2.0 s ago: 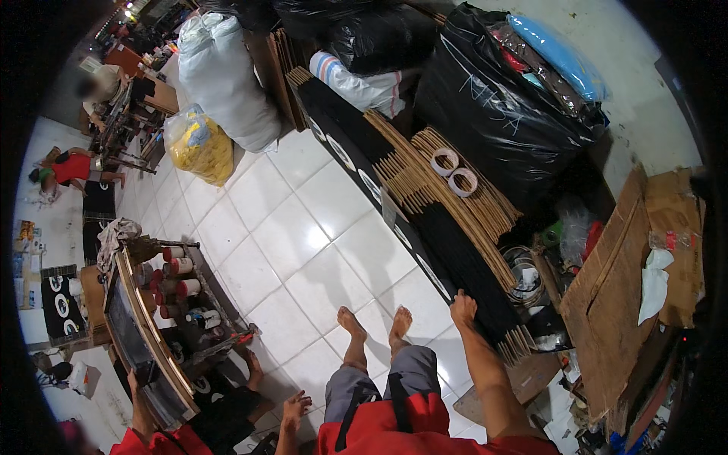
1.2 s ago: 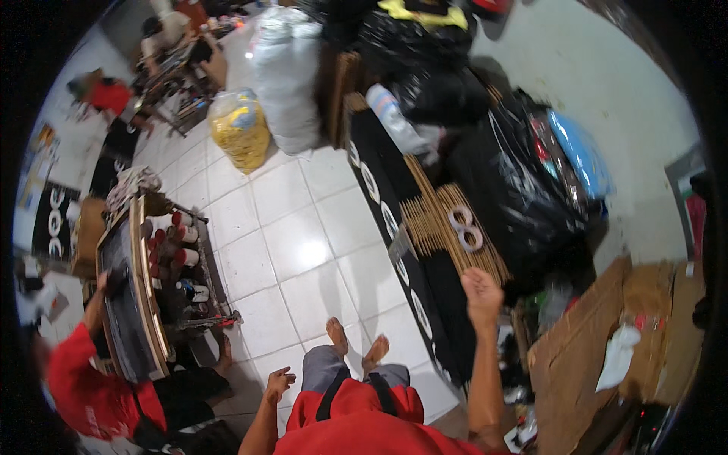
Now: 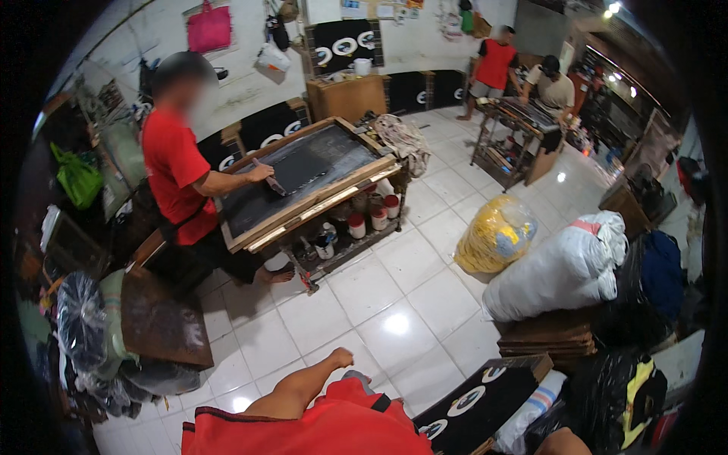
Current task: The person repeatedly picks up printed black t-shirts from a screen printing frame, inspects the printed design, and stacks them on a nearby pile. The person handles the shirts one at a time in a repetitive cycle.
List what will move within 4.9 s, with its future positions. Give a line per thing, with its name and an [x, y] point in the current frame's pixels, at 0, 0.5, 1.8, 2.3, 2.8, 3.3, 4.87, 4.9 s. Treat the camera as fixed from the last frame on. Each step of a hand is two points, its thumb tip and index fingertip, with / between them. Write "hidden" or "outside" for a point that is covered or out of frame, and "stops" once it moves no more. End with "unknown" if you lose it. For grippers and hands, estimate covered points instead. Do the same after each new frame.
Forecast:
left hand: [354, 365]/[349, 365] [339, 400]/[335, 399] [345, 373]/[344, 378] [346, 299]/[345, 296] [343, 314]/[341, 317] [329, 226]/[329, 227] [299, 198]/[299, 200] [297, 193]/[296, 195]
right hand: [437, 431]/[439, 428] [559, 403]/[564, 387] [458, 392]/[459, 390] [437, 397]/[437, 397] [438, 362]/[439, 361] [446, 379]/[447, 378] [457, 362]/[455, 360] [459, 359]/[457, 358]

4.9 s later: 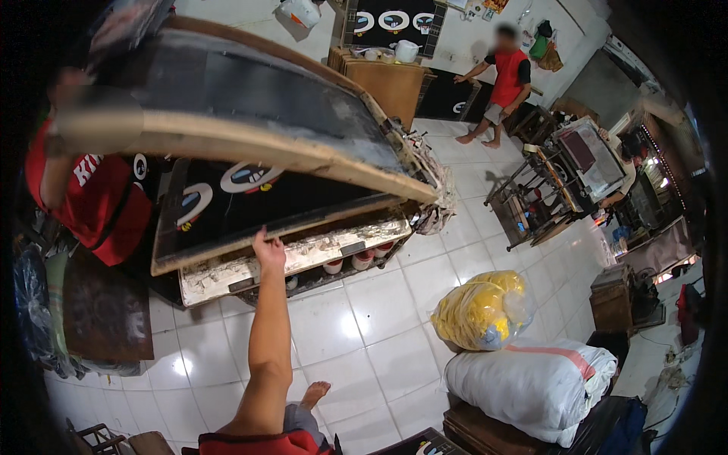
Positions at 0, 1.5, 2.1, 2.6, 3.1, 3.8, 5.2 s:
black printed t-shirt on board: [257, 196] outside outside outside outside outside outside
left hand: [264, 230]/[263, 229] outside [209, 390]/[211, 392] [233, 386]/[237, 382] [229, 427]/[230, 415] [242, 434]/[242, 419] [251, 394]/[255, 383]

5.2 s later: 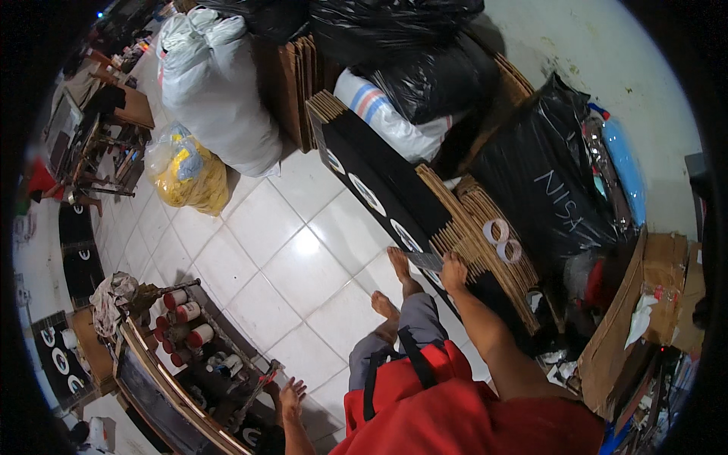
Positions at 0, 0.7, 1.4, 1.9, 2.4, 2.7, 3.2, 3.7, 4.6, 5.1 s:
black printed t-shirt on board: [371, 196] [370, 196] [351, 193] [351, 193] [351, 193] [351, 193] [351, 193] [351, 193] [351, 193] hidden
left hand: [297, 384]/[292, 378] [312, 396]/[314, 394] [320, 324]/[320, 319] [339, 335]/[345, 338] [320, 311]/[325, 315] [317, 313]/[320, 314] [331, 319]/[333, 319] [329, 312]/[330, 313] [309, 322]/[310, 320] [283, 321]/[289, 326]
right hand: [447, 266]/[448, 255] [446, 278]/[450, 261] [425, 264]/[430, 258] [376, 210]/[377, 205] [380, 210]/[383, 211] [379, 207]/[379, 207] [368, 212]/[368, 212] [386, 207]/[387, 204] [366, 212]/[366, 213] [295, 243]/[298, 244]

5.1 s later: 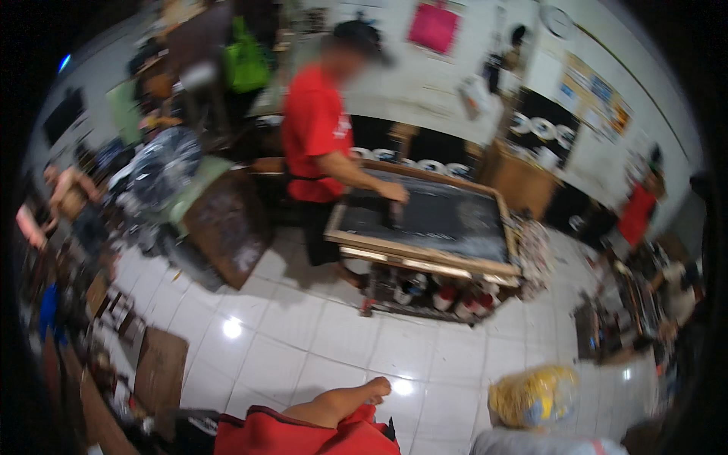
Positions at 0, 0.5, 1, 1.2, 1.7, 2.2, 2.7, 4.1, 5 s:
left hand: [386, 397]/[379, 395] [318, 414]/[315, 416] [323, 400]/[319, 406] [312, 402]/[308, 407] [258, 402]/[262, 404] [233, 394]/[236, 391] [223, 430]/[228, 429] [111, 362]/[112, 359] [177, 286]/[187, 287]
right hand: [413, 453]/[410, 453] [391, 422]/[390, 424] [386, 425]/[386, 428] [390, 430]/[390, 433] [398, 447]/[399, 447] [380, 412]/[378, 411] [344, 379]/[345, 381] [128, 303]/[129, 305] [233, 361]/[236, 361]

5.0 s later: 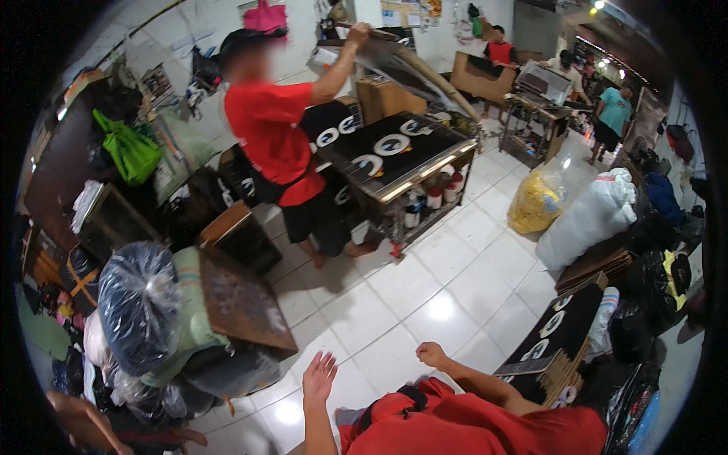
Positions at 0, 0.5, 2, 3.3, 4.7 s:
black printed t-shirt on board: [390, 147] [390, 147] [426, 163] [609, 223] [555, 257]
left hand: [315, 363]/[320, 355] [436, 186]/[440, 188] [450, 198]/[448, 199] [531, 276]/[539, 275] [431, 286]/[423, 294]
right hand: [416, 356]/[415, 355] [503, 312]/[502, 311] [569, 219]/[568, 218] [663, 203]/[665, 210] [575, 268]/[574, 270]

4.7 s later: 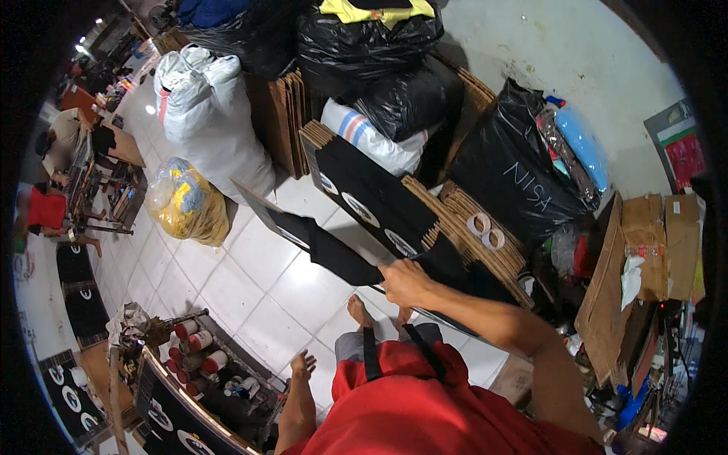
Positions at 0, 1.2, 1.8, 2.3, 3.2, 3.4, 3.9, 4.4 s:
black printed t-shirt on board: [347, 262] [458, 297] [457, 290] [461, 290] hidden hidden hidden hidden
left hand: [304, 348]/[306, 348] [332, 383]/[331, 380] [334, 385]/[334, 383] [348, 378]/[346, 375] [338, 354]/[341, 353] [312, 340]/[314, 340] [344, 326]/[348, 327] [336, 323]/[339, 324]
right hand: [388, 284]/[387, 272] [481, 325]/[481, 318] [482, 321]/[483, 314] [484, 319]/[489, 312] [416, 267]/[416, 259] [393, 262]/[395, 254] [373, 216]/[377, 214] [353, 211]/[354, 212]

